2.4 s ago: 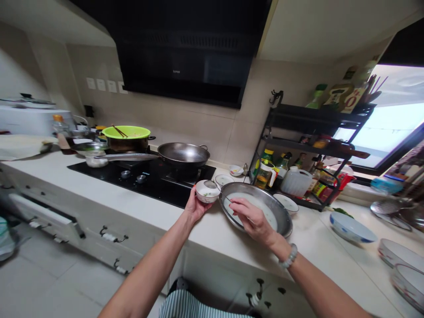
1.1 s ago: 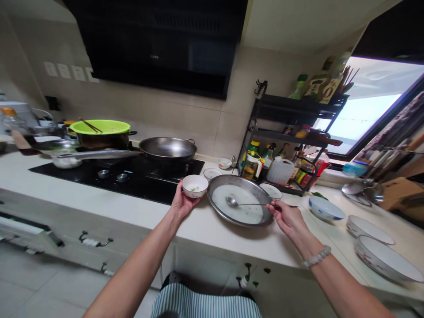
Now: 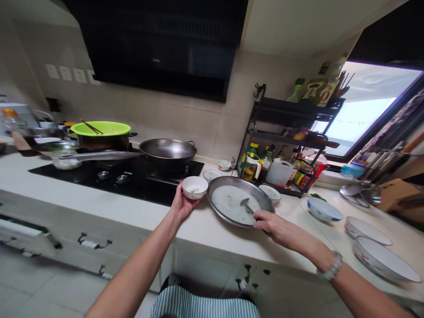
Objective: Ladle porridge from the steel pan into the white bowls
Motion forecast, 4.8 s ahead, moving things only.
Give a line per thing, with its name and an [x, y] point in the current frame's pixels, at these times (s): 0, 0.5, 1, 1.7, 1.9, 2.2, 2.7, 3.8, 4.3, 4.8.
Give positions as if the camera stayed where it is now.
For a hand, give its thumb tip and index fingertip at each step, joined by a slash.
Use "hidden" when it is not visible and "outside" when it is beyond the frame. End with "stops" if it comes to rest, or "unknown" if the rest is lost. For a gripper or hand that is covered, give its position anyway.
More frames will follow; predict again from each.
steel ladle with dark handle: [251, 211] [254, 200] [261, 202] [265, 202] [265, 202] [265, 201] [254, 189] [228, 179] [257, 193] [250, 196]
right hand: [266, 228]/[254, 235] [261, 211]/[257, 207] [273, 197]/[273, 198] [280, 196]/[283, 198] [280, 196]/[282, 198] [280, 196]/[281, 197] [270, 182]/[273, 184] [238, 177]/[237, 178] [265, 185]/[268, 188] [262, 188]/[264, 192]

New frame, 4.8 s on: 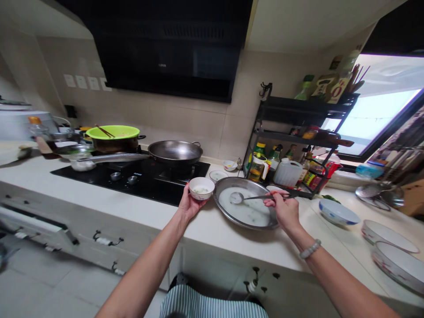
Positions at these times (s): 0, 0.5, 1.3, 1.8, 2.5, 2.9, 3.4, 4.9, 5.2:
steel ladle with dark handle: [258, 197] [264, 195] [258, 188] [232, 177] [238, 181] [254, 192] [258, 195] [233, 178] [223, 180]
right hand: [270, 189]/[272, 193] [276, 190]/[278, 190] [272, 180]/[276, 182] [244, 168]/[245, 170] [251, 177]/[250, 180] [259, 188]/[260, 190] [272, 189]/[275, 190] [244, 169]/[245, 172] [232, 186]/[226, 185]

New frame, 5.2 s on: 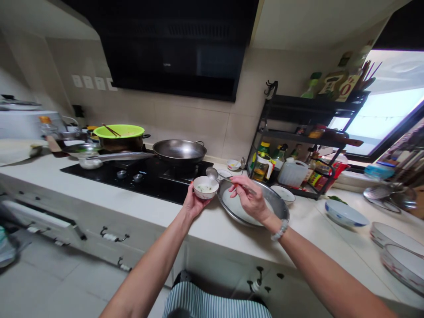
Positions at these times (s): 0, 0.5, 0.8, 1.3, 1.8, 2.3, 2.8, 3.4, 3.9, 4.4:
steel ladle with dark handle: [228, 179] [235, 180] [258, 188] [268, 198] [269, 194] [268, 195] [256, 183] [229, 181] [250, 184] [262, 201]
right hand: [237, 186]/[231, 184] [247, 178]/[245, 179] [270, 181]/[271, 184] [281, 191]/[283, 194] [285, 189]/[289, 190] [282, 189]/[285, 191] [271, 175]/[275, 177] [237, 185]/[232, 184] [265, 178]/[266, 181] [273, 193]/[273, 196]

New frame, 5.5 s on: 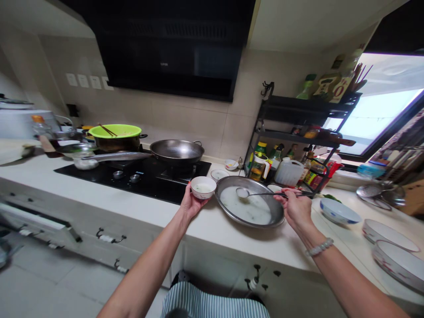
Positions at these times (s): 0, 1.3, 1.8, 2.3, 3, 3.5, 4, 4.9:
steel ladle with dark handle: [266, 193] [268, 195] [265, 194] [259, 189] [226, 180] [250, 183] [262, 202] [268, 195]
right hand: [282, 188]/[283, 189] [282, 188]/[284, 190] [280, 187]/[284, 190] [274, 181]/[279, 183] [236, 182]/[232, 182] [265, 177]/[267, 181] [274, 194]/[274, 198] [284, 189]/[287, 191]

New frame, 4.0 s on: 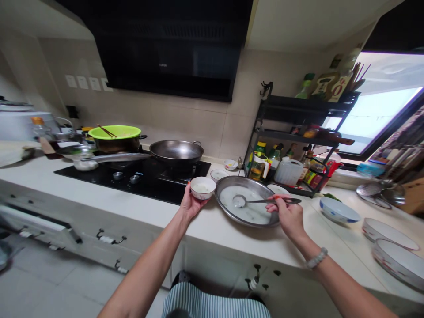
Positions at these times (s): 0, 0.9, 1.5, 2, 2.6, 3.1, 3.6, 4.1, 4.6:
steel ladle with dark handle: [261, 201] [268, 195] [266, 195] [256, 185] [225, 179] [249, 184] [261, 203] [269, 197] [269, 198]
right hand: [273, 194]/[274, 197] [283, 189]/[286, 190] [282, 190]/[285, 191] [273, 180]/[277, 181] [235, 178]/[231, 179] [263, 178]/[265, 181] [274, 196]/[274, 199] [284, 193]/[287, 194] [284, 193]/[288, 195]

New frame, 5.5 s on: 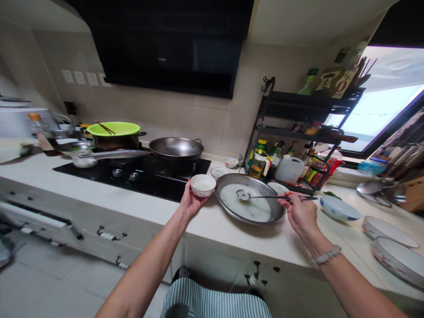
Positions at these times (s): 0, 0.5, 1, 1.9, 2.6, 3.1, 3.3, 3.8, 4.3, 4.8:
steel ladle with dark handle: [269, 196] [264, 191] [235, 175] [261, 194] [269, 196] stops
right hand: [284, 192]/[289, 193] [281, 187]/[284, 187] [250, 168]/[253, 170] [272, 187]/[272, 190] [285, 192]/[287, 194] stops

